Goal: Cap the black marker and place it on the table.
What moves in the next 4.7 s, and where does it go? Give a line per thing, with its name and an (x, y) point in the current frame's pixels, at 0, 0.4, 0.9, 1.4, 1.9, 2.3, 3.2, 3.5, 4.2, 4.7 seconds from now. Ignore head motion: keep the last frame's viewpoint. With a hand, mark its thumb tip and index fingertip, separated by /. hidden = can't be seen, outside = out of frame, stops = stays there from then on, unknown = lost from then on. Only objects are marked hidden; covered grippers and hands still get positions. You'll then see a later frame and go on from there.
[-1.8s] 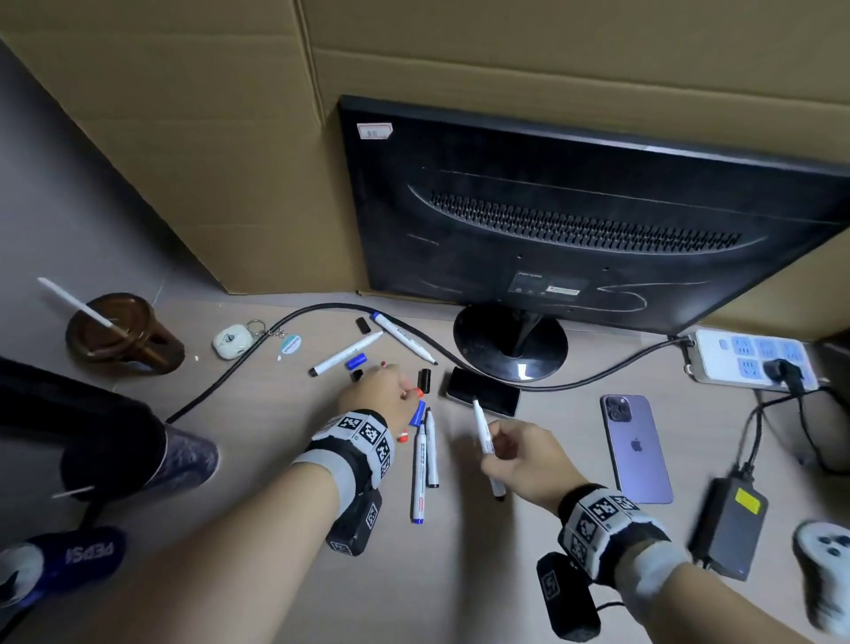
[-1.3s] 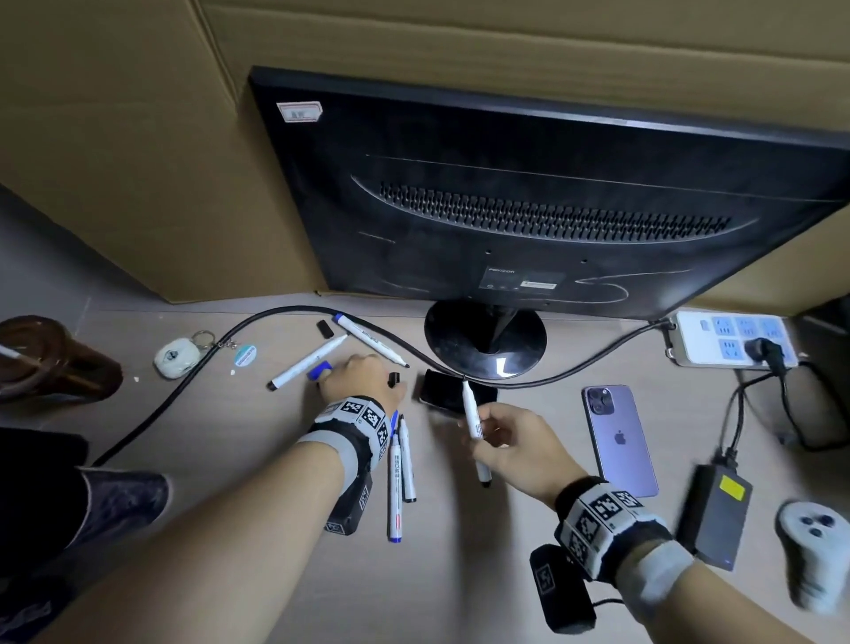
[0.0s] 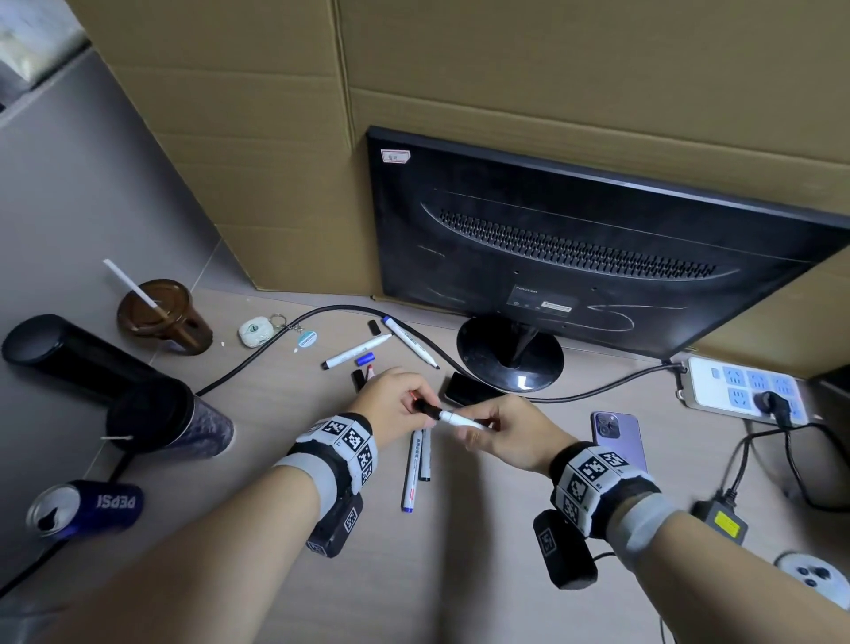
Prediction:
black whiteboard marker: (467, 424) (478, 418) (480, 410) (484, 474) (476, 478) stops
black marker cap: (428, 409) (440, 411) (445, 400) (466, 434) (455, 434) stops
black whiteboard marker: (426, 451) (426, 451) (426, 451) (426, 451) (426, 451) (424, 443) (421, 406) (424, 397) (427, 389) (433, 391)
black marker cap: (375, 327) (375, 327) (375, 327) (375, 327) (375, 327) (375, 327) (375, 327) (375, 326) (383, 345) (389, 361)
left hand: (431, 426)/(438, 412) (439, 416)/(443, 407) (446, 406)/(449, 388) (397, 433)/(390, 438) (393, 434)/(386, 437) (366, 438)/(358, 442) (358, 351)/(361, 346) (366, 323)/(379, 313) (375, 326)/(379, 324) (385, 343)/(388, 359)
right hand: (460, 431)/(443, 423) (464, 421)/(471, 436) (464, 415)/(460, 417) (475, 471)/(479, 463) (453, 439)/(462, 443) (423, 456)/(434, 466) (411, 414)/(415, 418) (414, 403)/(417, 408) (418, 396)/(420, 399) (435, 396)/(430, 387)

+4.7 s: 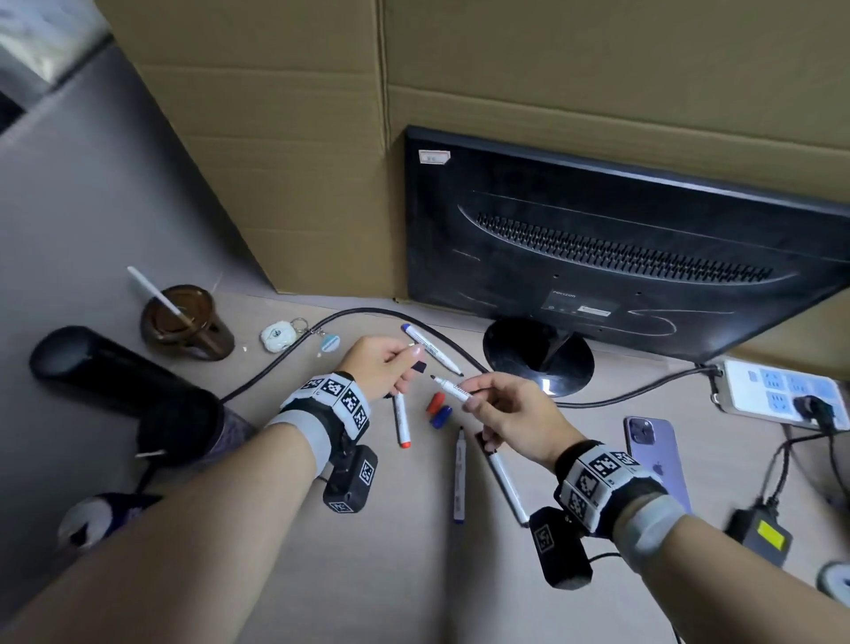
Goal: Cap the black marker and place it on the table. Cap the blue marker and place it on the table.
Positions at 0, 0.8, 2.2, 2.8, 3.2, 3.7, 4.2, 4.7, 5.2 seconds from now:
black whiteboard marker: (467, 400) (501, 414) (527, 476) stops
black marker cap: (418, 367) (465, 407) (506, 443) hidden hidden hidden (511, 445) stops
blue whiteboard marker: (460, 477) (460, 477) (460, 477) (454, 476) (461, 460) (504, 438) (516, 427) (509, 415) (514, 416)
blue marker cap: (441, 416) (441, 416) (441, 416) (441, 416) (441, 416) (445, 410) (461, 393) (448, 393) (468, 402)
left hand: (415, 349)/(418, 365) (458, 405)/(462, 404) (438, 441)/(431, 456) (407, 433)/(400, 452) (431, 422)/(425, 419) (448, 408)/(446, 405) (462, 401)/(458, 393) (434, 386)/(451, 389) (464, 399)/(473, 391)
right hand: (470, 404)/(464, 395) (501, 412)/(499, 416) (523, 485)/(524, 471) (446, 467)/(468, 480) (463, 465)/(469, 464) (506, 443)/(511, 440) (510, 428)/(507, 425) (502, 414)/(501, 417) (503, 417)/(496, 411)

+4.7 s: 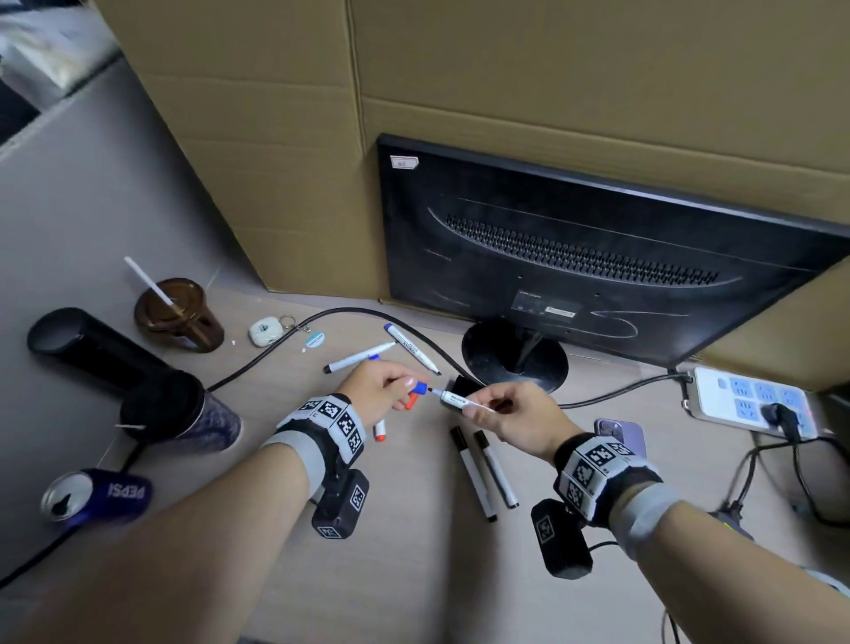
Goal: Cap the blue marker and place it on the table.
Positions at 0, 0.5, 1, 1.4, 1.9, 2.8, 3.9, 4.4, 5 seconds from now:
blue whiteboard marker: (471, 406) (475, 406) (476, 398) (469, 401) (471, 409) (468, 416) (452, 395) (457, 389) (483, 400)
blue marker cap: (420, 388) (435, 394) (441, 389) (428, 386) (396, 420) (412, 432) stops
blue marker cap: (373, 357) (373, 357) (373, 357) (373, 357) (373, 357) (373, 357) (371, 352) (403, 377) (411, 375)
left hand: (406, 380)/(423, 384) (431, 392)/(441, 384) (437, 389)/(436, 387) (424, 384)/(428, 384) (391, 419)/(396, 417) (401, 398)/(400, 401) (364, 354)/(367, 352) (397, 391)/(404, 375) (408, 382)/(425, 374)
right hand: (467, 407)/(467, 410) (468, 409)/(462, 403) (475, 398)/(466, 402) (464, 394)/(458, 405) (471, 414)/(469, 411) (461, 414)/(462, 413) (446, 385)/(445, 391) (455, 392)/(452, 387) (485, 401)/(479, 397)

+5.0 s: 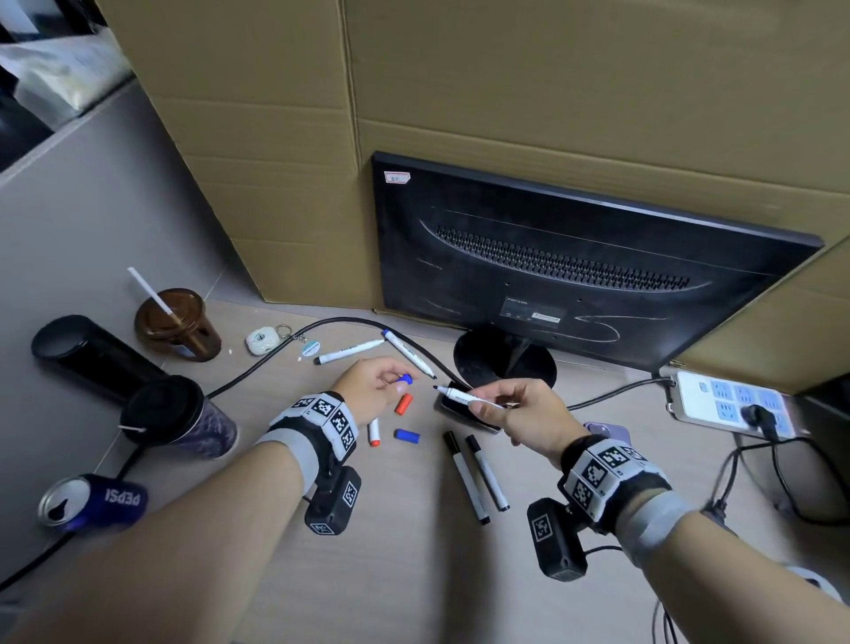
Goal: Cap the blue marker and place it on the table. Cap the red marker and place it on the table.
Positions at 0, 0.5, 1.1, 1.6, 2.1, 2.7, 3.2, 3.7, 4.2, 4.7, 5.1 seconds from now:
blue whiteboard marker: (473, 401) (466, 403) (470, 398) (463, 394) (436, 475) (429, 466) stops
blue marker cap: (404, 378) (419, 384) (433, 388) (431, 376) (430, 433) hidden hidden (420, 425) stops
red whiteboard marker: (375, 429) (375, 429) (375, 429) (375, 429) (375, 429) (375, 429) (374, 409) (445, 393) (462, 392) (449, 382) (447, 390)
red marker cap: (404, 404) (404, 404) (404, 404) (404, 404) (404, 404) (404, 404) (406, 404) (409, 405) (405, 381) (390, 375) (403, 383)
left hand: (401, 385)/(418, 377) (413, 375)/(416, 379) (432, 389)/(432, 388) (428, 371)/(429, 365) (361, 429)/(361, 433) (349, 409)/(351, 413) (334, 415)/(333, 420) (409, 399)/(400, 389) (407, 389)/(404, 377) (379, 369)/(392, 373) (391, 375)/(405, 379)
right hand: (475, 402)/(470, 398) (462, 403)/(455, 401) (465, 396)/(463, 401) (459, 397)/(457, 399) (433, 469)/(441, 475) (398, 408)/(409, 415) (366, 417)/(384, 421) (432, 397)/(447, 410) (457, 398)/(457, 400) (439, 386)/(441, 386) (435, 394)/(435, 395)

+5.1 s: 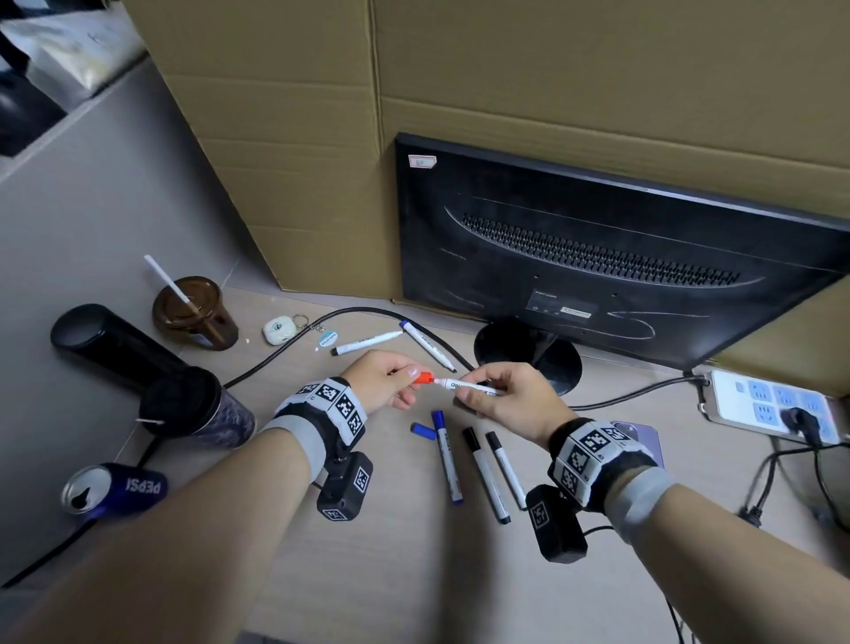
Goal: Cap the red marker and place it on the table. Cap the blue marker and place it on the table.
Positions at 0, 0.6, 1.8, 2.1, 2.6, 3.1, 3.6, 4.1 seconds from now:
blue marker cap: (422, 432) (422, 432) (422, 432) (422, 432) (449, 410) (476, 388) (503, 366) (492, 361)
red whiteboard marker: (470, 386) (469, 389) (435, 478) (417, 481) stops
red marker cap: (424, 377) (434, 385) (420, 435) (409, 441) stops
left hand: (411, 370)/(426, 374) (439, 376)/(435, 383) (376, 412)/(382, 418) (370, 416)/(375, 424) (368, 396)/(370, 402) (398, 355)/(406, 343) (431, 358)/(439, 353) (435, 352)/(438, 347)
right hand: (457, 391)/(458, 392) (464, 387)/(455, 391) (431, 473)/(436, 476) (407, 476)/(428, 483) (421, 427)/(426, 417) (449, 392)/(447, 387) (497, 365)/(499, 368) (489, 359)/(493, 360)

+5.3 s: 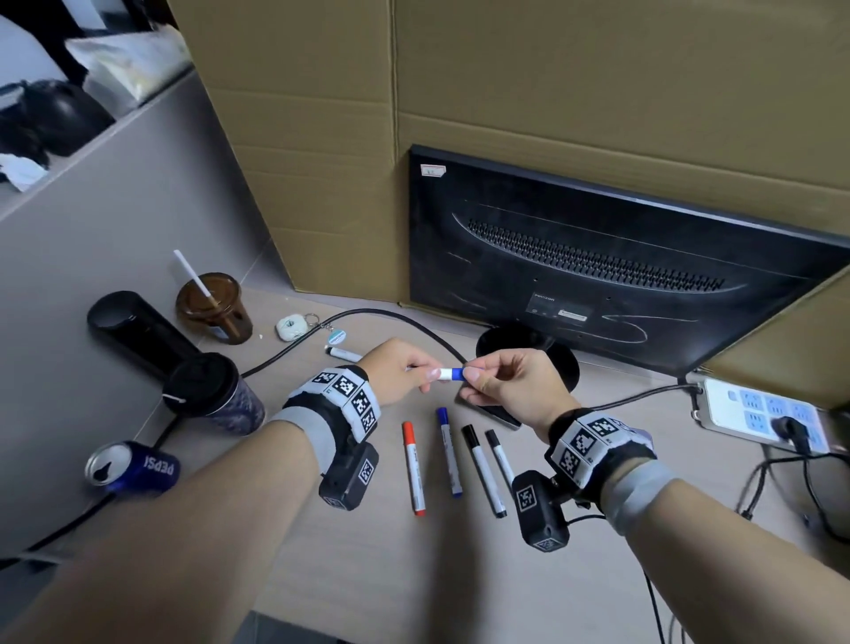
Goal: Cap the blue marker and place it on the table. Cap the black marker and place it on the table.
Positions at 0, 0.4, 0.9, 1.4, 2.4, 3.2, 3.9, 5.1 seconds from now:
blue marker cap: (462, 374) (462, 359) (454, 383) (423, 418) (414, 419) stops
blue whiteboard marker: (430, 374) (429, 371) (435, 423) (428, 460) (420, 459) stops
black whiteboard marker: (349, 356) (349, 356) (349, 356) (349, 356) (363, 354) (393, 357) (430, 386) (432, 386)
black marker cap: (381, 376) (381, 376) (381, 376) (381, 376) (394, 372) (456, 363) (500, 382) (474, 384)
left hand: (435, 367)/(441, 384) (425, 367)/(438, 373) (376, 388)/(383, 388) (372, 401)/(375, 402) (357, 367)/(368, 352) (399, 368)/(399, 360) (433, 389)/(436, 388) (439, 390)/(441, 402)
right hand: (471, 374)/(469, 376) (464, 362)/(459, 358) (438, 400)/(442, 375) (409, 438)/(423, 412) (389, 380)/(399, 383) (448, 377)/(449, 362) (504, 386)/(502, 381) (480, 385)/(478, 387)

